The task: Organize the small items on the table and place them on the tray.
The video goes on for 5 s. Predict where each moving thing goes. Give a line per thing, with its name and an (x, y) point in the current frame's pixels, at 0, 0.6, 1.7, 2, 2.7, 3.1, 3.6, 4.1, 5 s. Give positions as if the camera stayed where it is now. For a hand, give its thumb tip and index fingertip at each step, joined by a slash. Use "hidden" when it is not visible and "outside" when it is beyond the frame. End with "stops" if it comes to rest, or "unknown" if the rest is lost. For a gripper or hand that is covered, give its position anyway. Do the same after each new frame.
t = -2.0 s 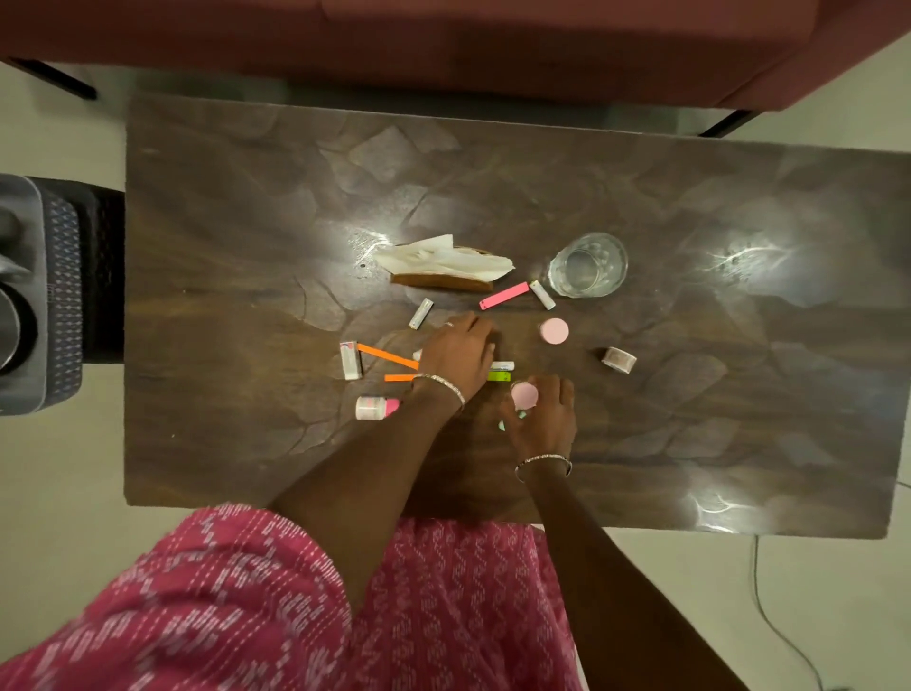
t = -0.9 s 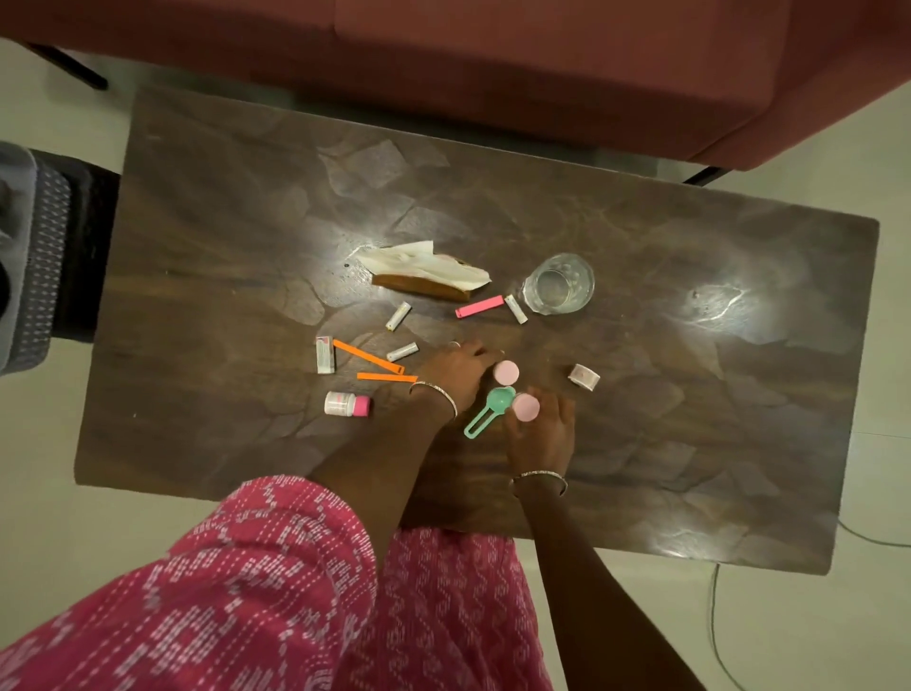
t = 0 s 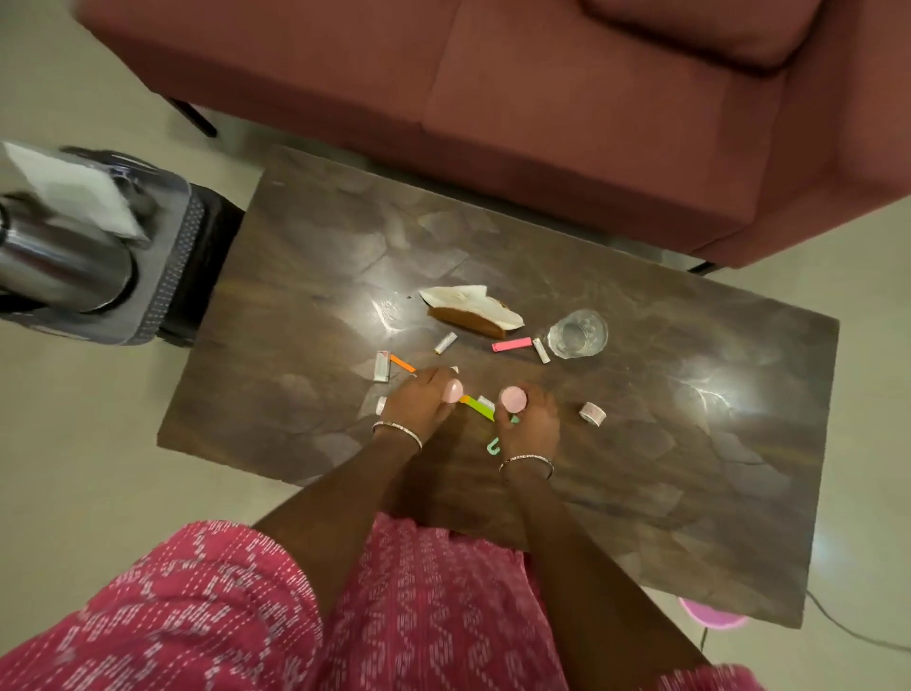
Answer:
small pink round container: (512, 399) (328, 346) (189, 211) (196, 213) (185, 210) stops
small pink round container: (453, 390) (237, 342) (168, 221) (181, 210) (165, 206) stops
mint green measuring scoop: (497, 442) (497, 442) (497, 442) (497, 442) (497, 442) (497, 442) (497, 442) (497, 442) (524, 420)
left hand: (449, 402)/(451, 372) (232, 357)/(224, 325) (157, 225)/(152, 205) (165, 218)/(155, 190) (158, 212)/(144, 187) (225, 258)/(232, 252) (377, 372)/(381, 368) (454, 387)/(452, 386) (419, 389)/(424, 376)
right hand: (500, 406)/(518, 389) (308, 362)/(321, 340) (170, 216)/(179, 195) (183, 216)/(189, 206) (171, 207)/(176, 189) (279, 269)/(269, 260) (440, 382)/(436, 375) (532, 423)/(530, 421) (516, 425)/(519, 436)

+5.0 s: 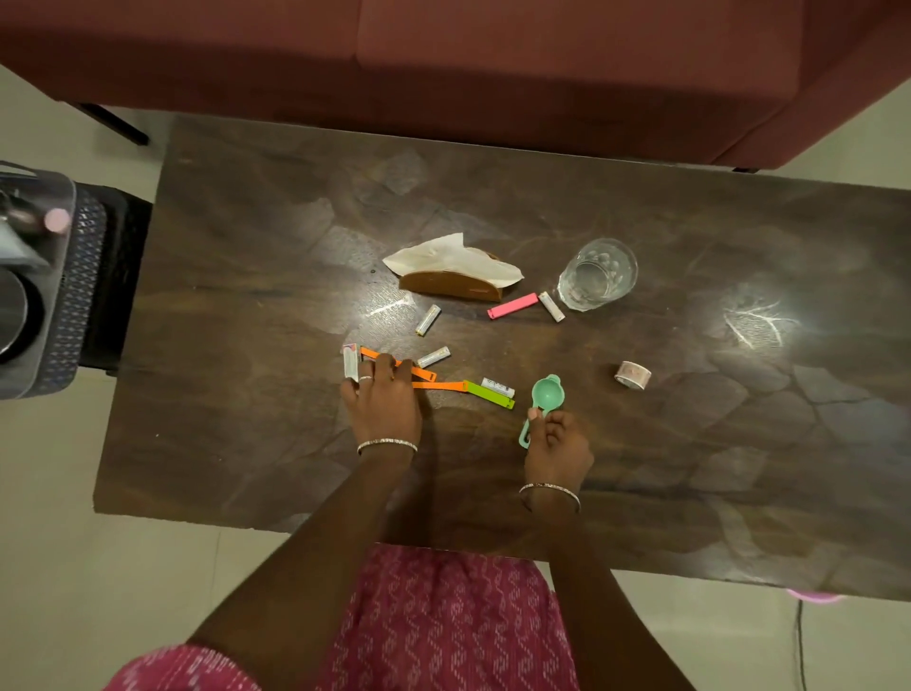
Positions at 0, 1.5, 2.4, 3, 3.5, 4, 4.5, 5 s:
mint green measuring scoop: (544, 400) (233, 337) (49, 246) (50, 245) (61, 253) stops
orange bag clip: (399, 363) (189, 348) (82, 262) (84, 251) (104, 265) (70, 267) (65, 283) (65, 283)
left hand: (400, 385)/(405, 367) (173, 361)/(155, 337) (24, 267)/(36, 261) (30, 266)/(42, 259) (73, 280)/(70, 269) (12, 273)/(21, 266) (223, 347)/(229, 341) (403, 392)/(412, 385)
right hand: (535, 409)/(541, 422) (222, 358)/(230, 357) (38, 263)/(53, 254) (33, 252)/(44, 251) (75, 236)/(78, 238) (117, 272)/(112, 272) (263, 358)/(260, 355) (479, 407)/(484, 396)

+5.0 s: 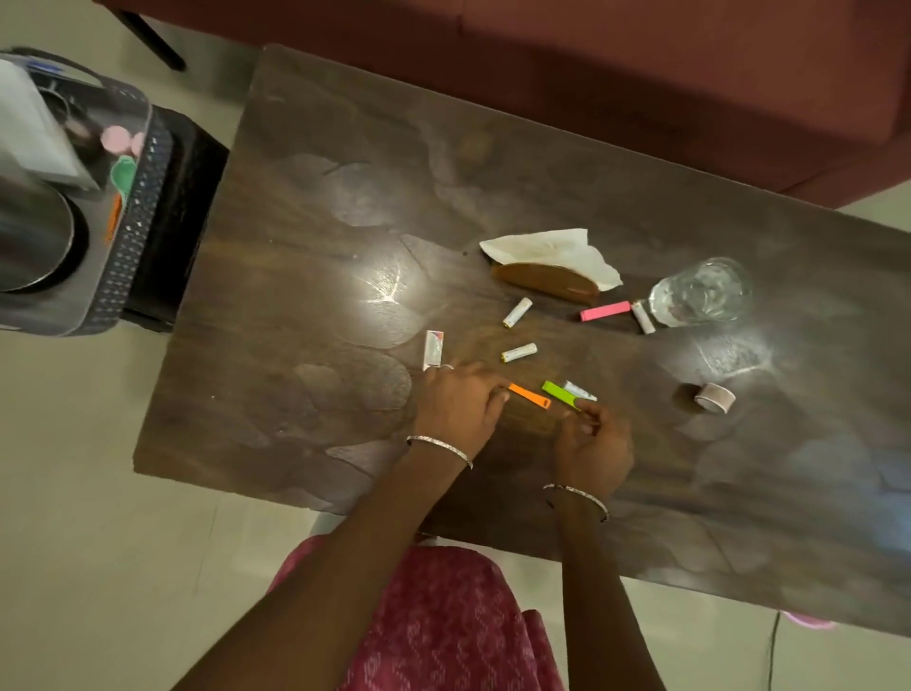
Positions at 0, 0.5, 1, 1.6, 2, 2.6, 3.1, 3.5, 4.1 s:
orange bag clip: (524, 393) (525, 396) (533, 390) (420, 353) (259, 311) (89, 214) (117, 189) (111, 216) (111, 216)
lime green bag clip: (562, 395) (562, 395) (567, 398) (496, 372) (303, 310) (102, 198) (111, 187) (83, 181) (65, 237)
left hand: (505, 387)/(510, 382) (507, 395)/(508, 390) (528, 386)/(524, 381) (425, 343)/(421, 334) (247, 329)/(240, 293) (52, 227)/(54, 214) (69, 194)/(85, 191) (43, 229)/(62, 211) (67, 266)/(81, 257)
right hand: (577, 413)/(578, 401) (574, 420)/(597, 395) (574, 420)/(586, 414) (497, 398)/(518, 400) (324, 333)/(335, 327) (136, 219)/(145, 209) (154, 205)/(158, 195) (118, 191)/(133, 186) (90, 221)/(102, 221)

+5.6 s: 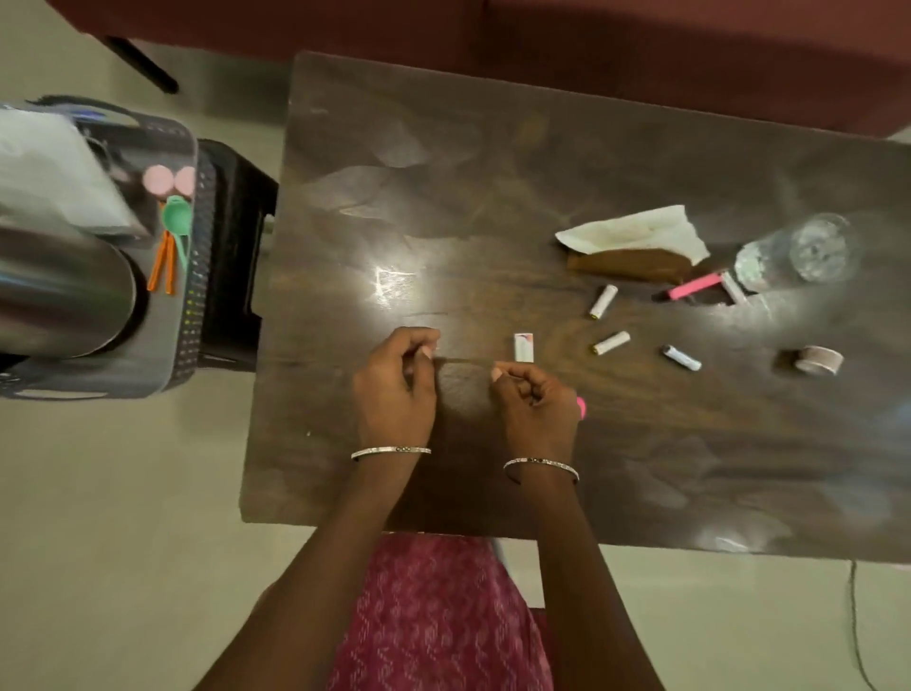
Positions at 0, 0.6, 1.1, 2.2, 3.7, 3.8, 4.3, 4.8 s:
white AA battery: (612, 342) (612, 342) (616, 342) (347, 338) (134, 318) stops
white AA battery: (682, 358) (682, 358) (677, 357) (419, 324) (134, 298) stops
left hand: (420, 347)/(436, 334) (596, 355)/(602, 352) (616, 341)/(602, 324) (351, 336)/(344, 327) (129, 324)/(132, 331) (131, 321)/(132, 329) (125, 318)/(129, 319) (123, 320)/(126, 320)
right hand: (497, 370)/(496, 366) (703, 383)/(714, 366) (675, 368)/(683, 355) (418, 323)/(414, 308) (135, 298)/(129, 295) (135, 300)/(130, 298) (136, 298)/(130, 296) (144, 299)/(133, 291)

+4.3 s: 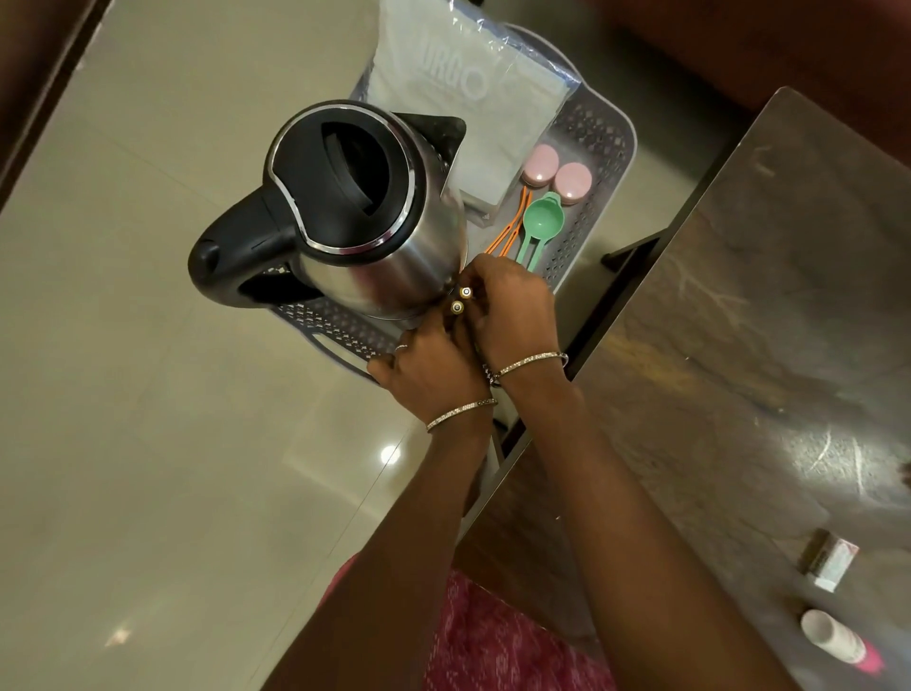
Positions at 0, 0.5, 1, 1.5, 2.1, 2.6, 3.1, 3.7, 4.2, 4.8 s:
white AA battery: outside outside outside outside outside outside outside outside (859, 561) (534, 385)
white AA battery: outside outside outside outside outside outside outside outside outside (642, 379)
left hand: (453, 311)/(445, 307) (450, 312)/(443, 306) (439, 324)/(437, 307) (559, 387)/(557, 378) (865, 614)/(874, 613) outside outside outside (879, 568)/(891, 561) (558, 396)/(539, 379)
right hand: (477, 297)/(468, 288) (481, 300)/(470, 283) (500, 300)/(480, 271) (677, 432)/(685, 421) outside outside outside outside outside (627, 388)/(640, 376)

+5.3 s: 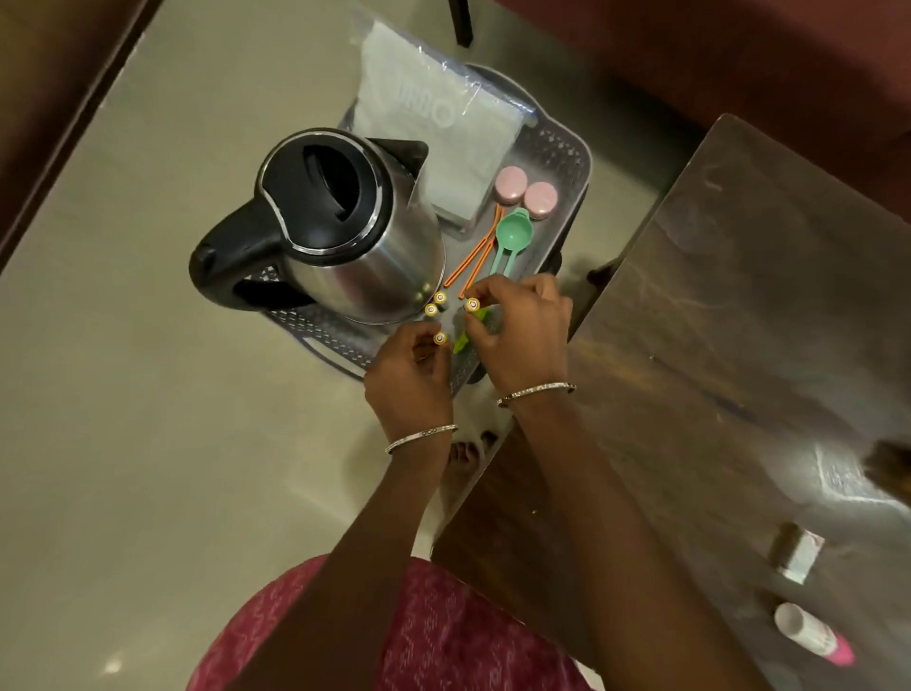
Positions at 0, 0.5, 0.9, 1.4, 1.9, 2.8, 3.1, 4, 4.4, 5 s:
white AA battery: (440, 339) (444, 328) (443, 326) (441, 316) stops
white AA battery: (471, 305) (457, 306) stops
left hand: (444, 341)/(438, 325) (445, 330)/(438, 318) (445, 326)/(437, 316) (444, 324)/(434, 312) (440, 330)/(426, 318) (439, 324)/(430, 314) (438, 322)/(430, 313) (563, 422)/(567, 413) (754, 581)/(772, 586) (794, 616)/(827, 570)
right hand: (472, 309)/(470, 296) (459, 308)/(459, 303) (456, 307)/(455, 300) (465, 308)/(459, 294) (467, 306)/(459, 288) (472, 302)/(462, 288) (471, 301)/(461, 287) (640, 444)/(633, 435) (829, 617)/(832, 603) (868, 684)/(896, 655)

